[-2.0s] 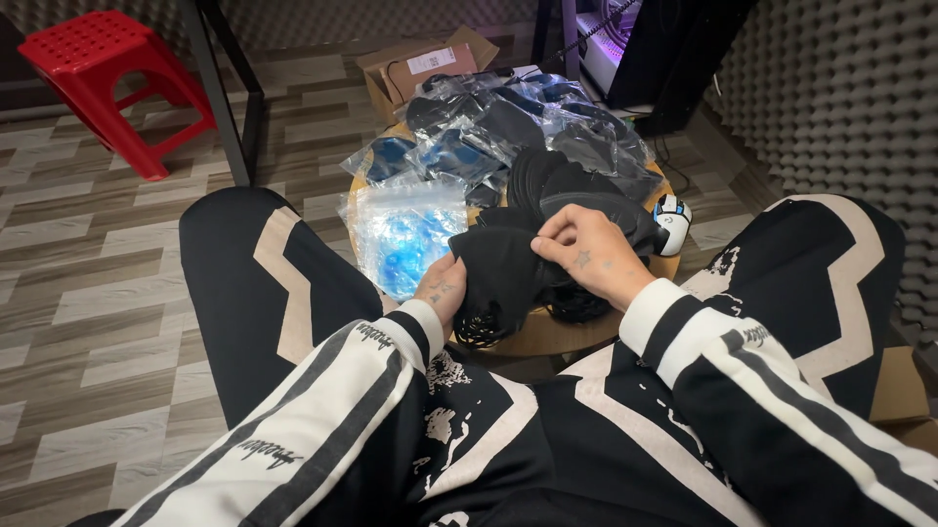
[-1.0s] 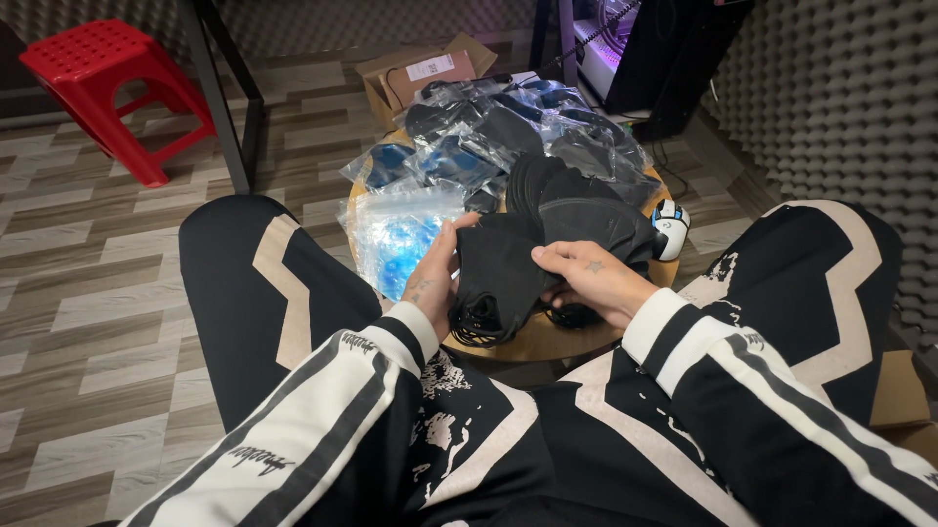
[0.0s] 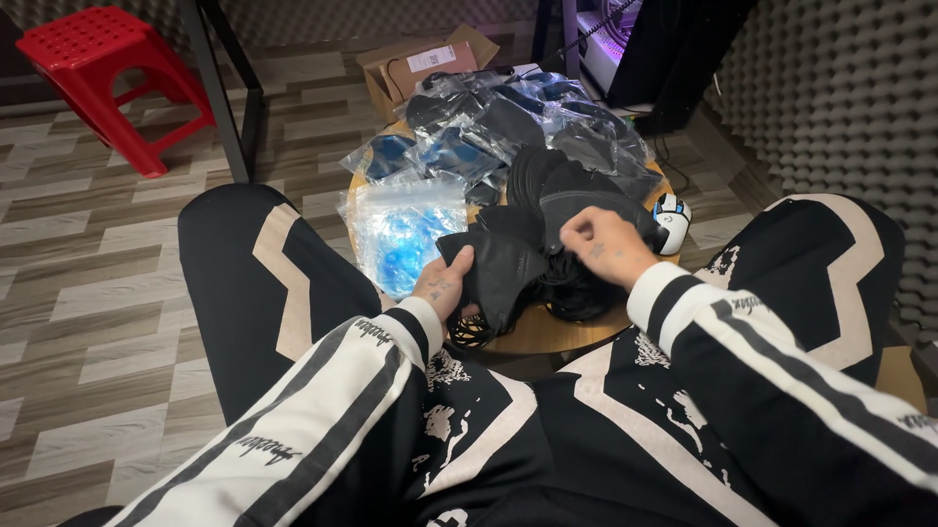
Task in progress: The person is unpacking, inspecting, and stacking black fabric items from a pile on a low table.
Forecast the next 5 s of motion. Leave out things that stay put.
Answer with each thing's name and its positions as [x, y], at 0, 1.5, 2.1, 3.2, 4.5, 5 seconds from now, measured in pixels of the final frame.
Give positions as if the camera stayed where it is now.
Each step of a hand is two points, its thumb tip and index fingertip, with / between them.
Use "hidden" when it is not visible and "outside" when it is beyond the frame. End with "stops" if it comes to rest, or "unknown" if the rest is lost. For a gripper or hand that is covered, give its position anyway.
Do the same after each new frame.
black face mask: [586, 217] [586, 218] [545, 287] [511, 265] hidden hidden
left hand: [475, 241]/[466, 257] [476, 244]/[471, 261] [471, 237]/[460, 250] [468, 213]/[480, 250] [488, 230]/[493, 246] [485, 248]/[476, 260]
right hand: [567, 235]/[568, 233] [615, 200]/[614, 194] [563, 242]/[551, 245] [547, 256]/[551, 252] [533, 241]/[533, 261] [574, 241]/[579, 238]

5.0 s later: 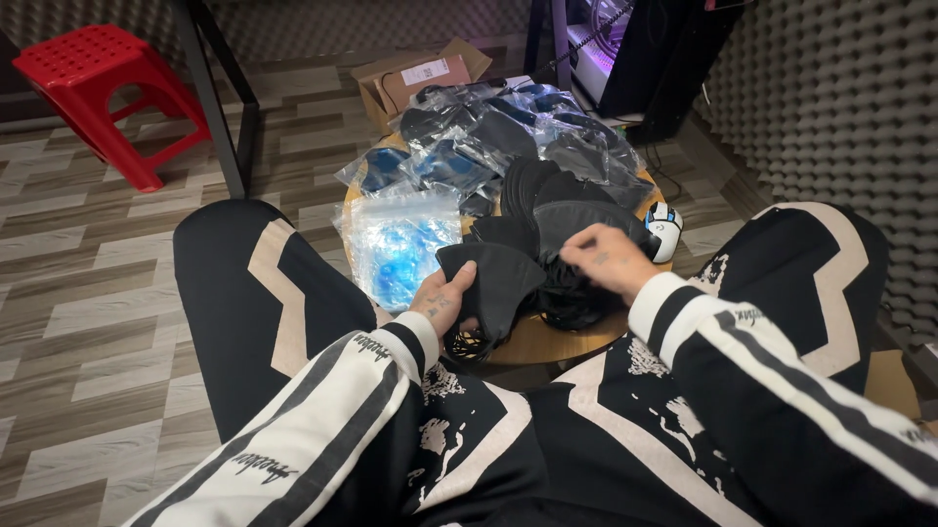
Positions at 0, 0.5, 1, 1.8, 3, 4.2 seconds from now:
black face mask: [577, 221] [576, 228] [579, 230] [573, 250] [504, 275] hidden
left hand: [478, 259]/[470, 271] [480, 257]/[473, 270] [482, 258]/[476, 272] [464, 251]/[455, 262] [475, 229]/[475, 257] [486, 238]/[482, 251]
right hand: [566, 251]/[572, 248] [597, 244]/[615, 210] [608, 229]/[618, 210] [607, 227]/[605, 221] [536, 260]/[542, 249] [529, 251]/[528, 264]

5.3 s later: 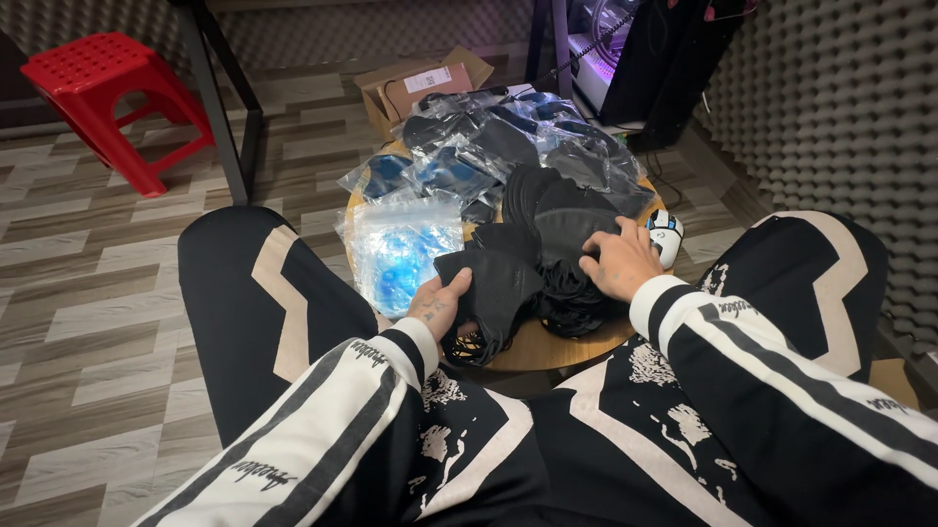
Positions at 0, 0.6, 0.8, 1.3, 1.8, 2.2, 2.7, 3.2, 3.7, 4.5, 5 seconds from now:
stack of black face masks: [494, 290] [491, 288] [488, 286] [476, 282] [490, 299] [495, 292] stops
black face mask: [577, 234] [575, 238] [571, 238] [550, 278] [496, 271] [501, 278] hidden hidden hidden hidden hidden
left hand: [471, 267]/[465, 277] [471, 265]/[466, 274] [468, 262]/[460, 271] [462, 255]/[450, 263] [486, 260]/[478, 262] [465, 213]/[475, 250] [477, 246]/[471, 260] [444, 220]/[472, 219] [479, 260]/[475, 271] stops
right hand: [586, 261]/[589, 249] [598, 234]/[596, 220] [600, 228]/[596, 214] [577, 243]/[569, 245] [538, 258]/[539, 252] [538, 260]/[541, 254] [529, 255]/[528, 266] [535, 251]/[524, 272] [534, 252]/[538, 263] [577, 266]/[581, 252] [587, 250]/[590, 242]

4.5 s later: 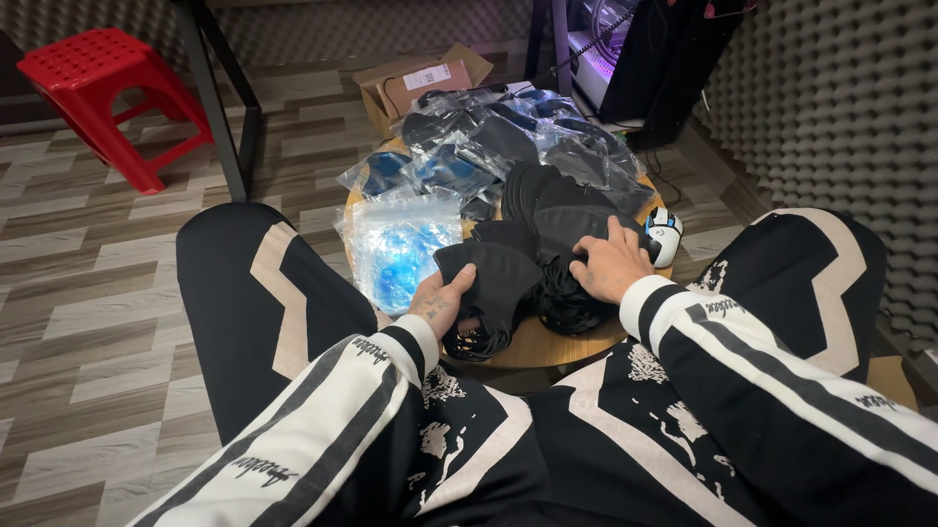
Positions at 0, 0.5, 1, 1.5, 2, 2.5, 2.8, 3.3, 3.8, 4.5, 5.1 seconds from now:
stack of black face masks: [494, 285] [493, 285] [489, 284] [487, 284] [470, 274] [480, 297] [489, 297] [502, 290] [500, 281] [524, 273] [553, 258]
black face mask: [577, 230] [571, 240] [556, 253] [551, 253] [576, 255] [488, 273] [496, 273] hidden hidden hidden hidden
left hand: [477, 263]/[468, 271] [477, 263]/[471, 271] [475, 263]/[466, 271] [475, 262]/[466, 270] [451, 250]/[440, 259] [475, 265]/[468, 261] [487, 261]/[482, 261] [479, 248]/[477, 268] [452, 220]/[481, 218] [495, 263]/[487, 258] [432, 252]/[416, 246]
right hand: [577, 265]/[580, 250] [587, 249]/[590, 240] [581, 254]/[598, 241] [576, 253]/[586, 241] [603, 226]/[600, 225] [529, 252]/[530, 248] [536, 257]/[539, 253] [531, 259]/[539, 252] [534, 258]/[528, 273] [535, 236]/[544, 243] [549, 255]/[565, 257]

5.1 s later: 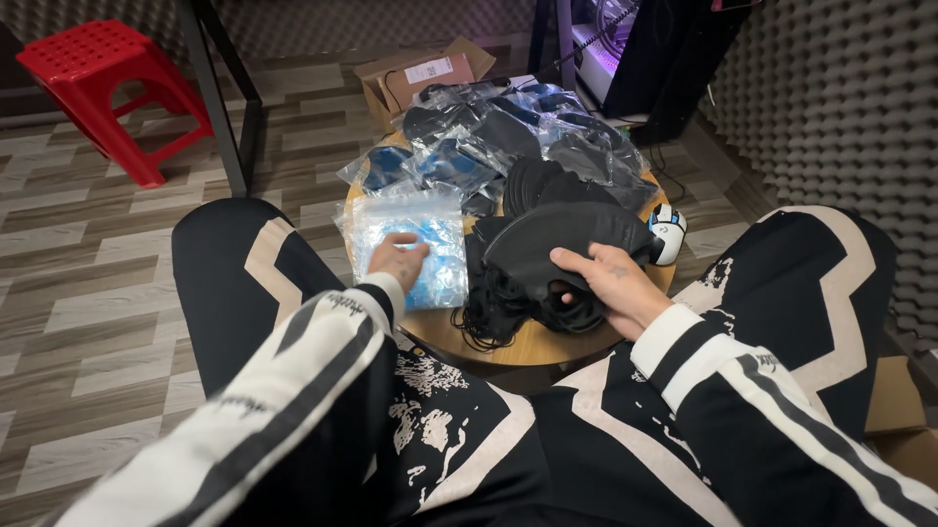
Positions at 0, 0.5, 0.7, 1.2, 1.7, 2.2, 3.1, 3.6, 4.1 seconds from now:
stack of black face masks: [554, 255] [555, 253] [554, 252] [557, 249] [550, 249] [561, 220] [548, 234] [533, 249] [535, 237]
clear plastic zip bag: [416, 255] [430, 258] [427, 256] [428, 252] [427, 241] [468, 262] [486, 255] [511, 257] [521, 236]
left hand: [433, 248]/[417, 242] [431, 261]/[407, 254] [410, 250]/[388, 245] [404, 256]/[378, 244] [424, 226]/[415, 221] [481, 234]/[462, 233] [517, 246]/[506, 234] [525, 246]/[519, 224] [500, 223]/[467, 209]
right hand: [551, 251]/[566, 254] [548, 255]/[569, 257] [551, 255]/[561, 257] [553, 256]/[558, 259] [545, 261]/[549, 260] [569, 217]/[573, 219] [540, 244]/[538, 228] [542, 258]/[535, 245] [553, 253]/[561, 257]

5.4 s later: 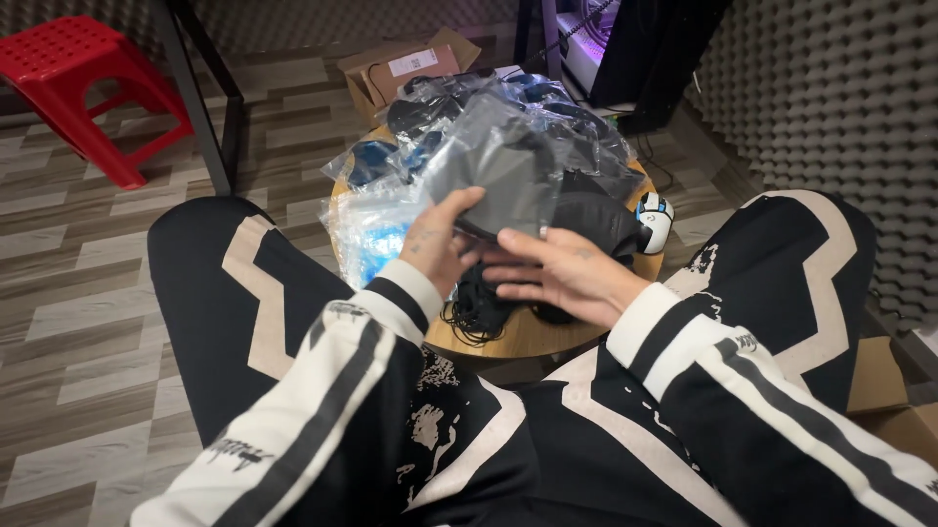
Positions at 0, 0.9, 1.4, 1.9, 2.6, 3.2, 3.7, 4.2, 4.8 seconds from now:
stack of black face masks: [503, 179] [606, 97] hidden hidden hidden hidden hidden hidden hidden
clear plastic zip bag: [494, 164] [584, 84] hidden hidden hidden hidden hidden hidden hidden
left hand: [484, 183]/[462, 190] [491, 213]/[484, 217] [459, 248]/[462, 250] [465, 249]/[467, 252] [465, 251]/[469, 254] [467, 255]/[468, 257] [466, 258]/[467, 261] [454, 252]/[449, 289] [458, 256]/[461, 290]
right hand: [502, 235]/[493, 240] [655, 114]/[667, 112] unknown

